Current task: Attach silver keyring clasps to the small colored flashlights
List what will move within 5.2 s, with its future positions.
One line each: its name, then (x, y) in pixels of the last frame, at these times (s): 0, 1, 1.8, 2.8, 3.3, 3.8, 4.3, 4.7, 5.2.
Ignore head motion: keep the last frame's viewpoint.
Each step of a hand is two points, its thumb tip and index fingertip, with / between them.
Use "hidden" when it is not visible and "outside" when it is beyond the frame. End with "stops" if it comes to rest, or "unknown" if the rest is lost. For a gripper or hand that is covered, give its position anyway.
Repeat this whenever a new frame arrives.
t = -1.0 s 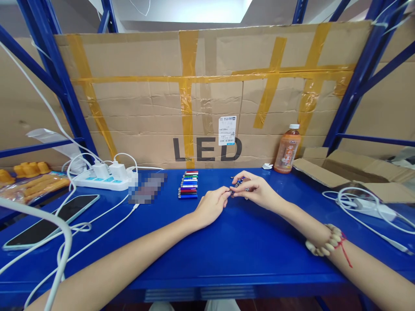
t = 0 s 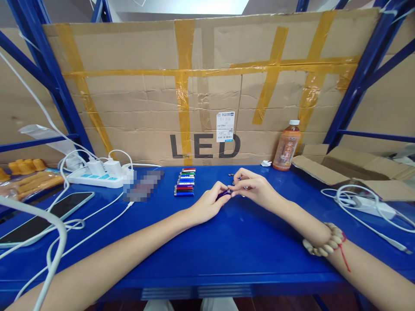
small blue flashlight: (224, 194) (224, 194) (225, 188) (226, 194) (224, 195) (223, 192) (222, 188) (219, 185) (220, 186)
left hand: (229, 195)/(229, 194) (226, 196)/(226, 197) (225, 192)/(234, 185) (228, 195)/(230, 201) (227, 196)/(230, 200) (226, 193)/(230, 192) (226, 190)/(230, 192) (222, 186)/(228, 185) (223, 186)/(228, 186)
right hand: (232, 192)/(231, 194) (227, 195)/(234, 197) (227, 187)/(231, 193) (232, 193)/(232, 196) (229, 196)/(236, 198) (228, 191)/(233, 195) (228, 187)/(229, 189) (241, 175)/(245, 177) (238, 186)/(236, 185)

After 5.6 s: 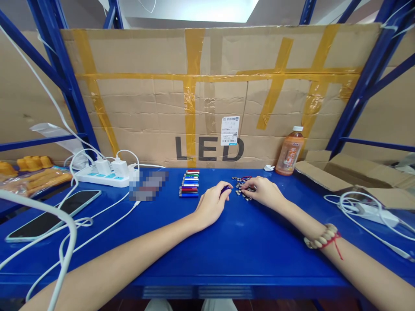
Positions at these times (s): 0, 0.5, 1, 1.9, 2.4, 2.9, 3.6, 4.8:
small blue flashlight: (226, 188) (225, 189) (226, 187) (229, 186) (231, 190) (232, 192) (230, 196) (229, 188)
left hand: (229, 189)/(233, 189) (229, 189)/(233, 189) (229, 188)/(233, 188) (231, 188)/(234, 190) (232, 192)/(237, 188) (232, 193)/(238, 193) (233, 198)/(232, 200) (229, 189)/(232, 189)
right hand: (244, 190)/(242, 191) (244, 190)/(240, 185) (243, 182)/(237, 175) (236, 181)/(233, 173) (235, 189)/(231, 180) (238, 196)/(239, 196) (236, 198)/(244, 201) (235, 189)/(231, 182)

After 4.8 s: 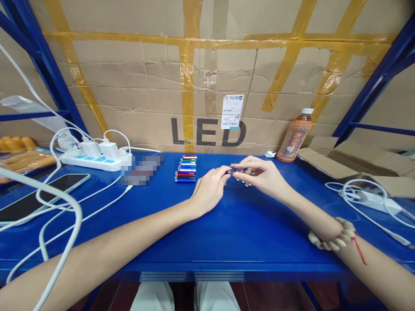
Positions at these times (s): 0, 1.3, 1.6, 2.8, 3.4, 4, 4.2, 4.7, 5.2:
small blue flashlight: (228, 173) (229, 174) (229, 175) (230, 182) (228, 179) (222, 174) (218, 169) (215, 171) (215, 172)
left hand: (228, 174)/(232, 174) (231, 179)/(236, 174) (231, 179)/(236, 175) (231, 184)/(233, 183) (229, 181)/(230, 181) (225, 175)/(228, 172) (222, 169)/(225, 167) (220, 173)/(221, 173) (220, 173)/(219, 173)
right hand: (235, 175)/(231, 167) (235, 174)/(233, 172) (234, 174)/(233, 171) (234, 182)/(242, 185) (230, 180)/(235, 182) (246, 161)/(245, 161) (262, 160)/(257, 157) (258, 165)/(254, 162) (260, 166)/(255, 166)

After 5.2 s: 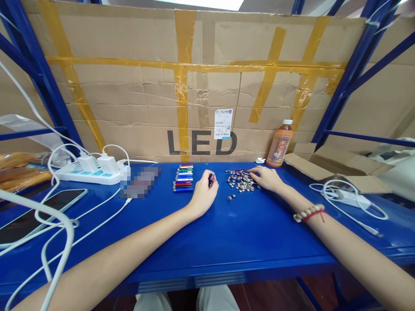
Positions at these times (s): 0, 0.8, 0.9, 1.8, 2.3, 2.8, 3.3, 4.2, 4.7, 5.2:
small blue flashlight: (211, 181) (212, 185) (213, 187) (218, 189) (216, 188) (214, 187) stops
left hand: (216, 181)/(215, 181) (223, 185)/(212, 190) (224, 187)/(213, 193) (228, 191)/(221, 196) (217, 182)/(216, 191) (217, 185)/(216, 193) (221, 185)/(216, 191) (221, 190)/(217, 190) stops
right hand: (251, 173)/(247, 173) (233, 204)/(229, 203) (230, 198)/(226, 197) (225, 180)/(221, 179) (234, 192)/(232, 191) (233, 191)/(228, 188) (231, 188)/(229, 188) (232, 178)/(230, 177) (240, 190)/(239, 188) (232, 191)/(232, 193)

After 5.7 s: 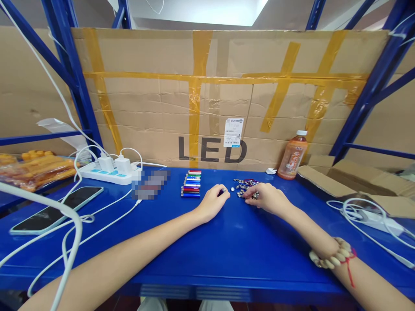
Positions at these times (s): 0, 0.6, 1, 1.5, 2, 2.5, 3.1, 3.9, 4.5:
small blue flashlight: (220, 193) (222, 194) (225, 194) (233, 192) (230, 189) (232, 194) (231, 190) (232, 192) (233, 189)
left hand: (228, 193)/(227, 197) (229, 196)/(226, 198) (232, 194)/(230, 195) (233, 196)/(234, 196) (231, 198)/(231, 191) (233, 198)/(233, 191) (232, 193)/(232, 189) (236, 194)/(234, 191) (237, 190)/(235, 190)
right hand: (248, 201)/(244, 198) (244, 202)/(243, 200) (236, 195)/(236, 193) (234, 194)/(234, 194) (236, 190)/(230, 184) (234, 195)/(231, 193) (236, 194)/(232, 191) (233, 199)/(234, 200) (235, 195)/(231, 192)

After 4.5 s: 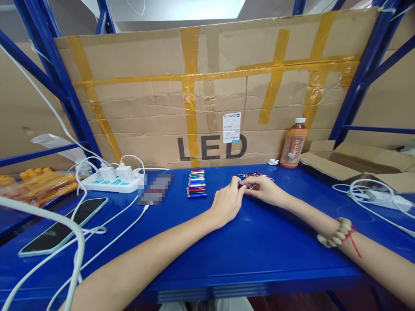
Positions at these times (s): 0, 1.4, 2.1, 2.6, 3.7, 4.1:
small blue flashlight: (239, 185) (240, 184) (240, 183) (246, 192) (241, 189) (239, 188)
silver keyring clasp: (242, 183) (243, 183) (242, 182) (249, 192) (245, 188) (244, 186)
left hand: (244, 186)/(241, 186) (244, 188)/(242, 189) (240, 184)/(244, 186) (247, 193)/(246, 199) (241, 191)/(243, 190) (241, 189)/(244, 188)
right hand: (241, 190)/(237, 188) (245, 187)/(244, 184) (244, 188)/(241, 184) (251, 194)/(253, 194) (241, 190)/(246, 193) (240, 189)/(245, 193)

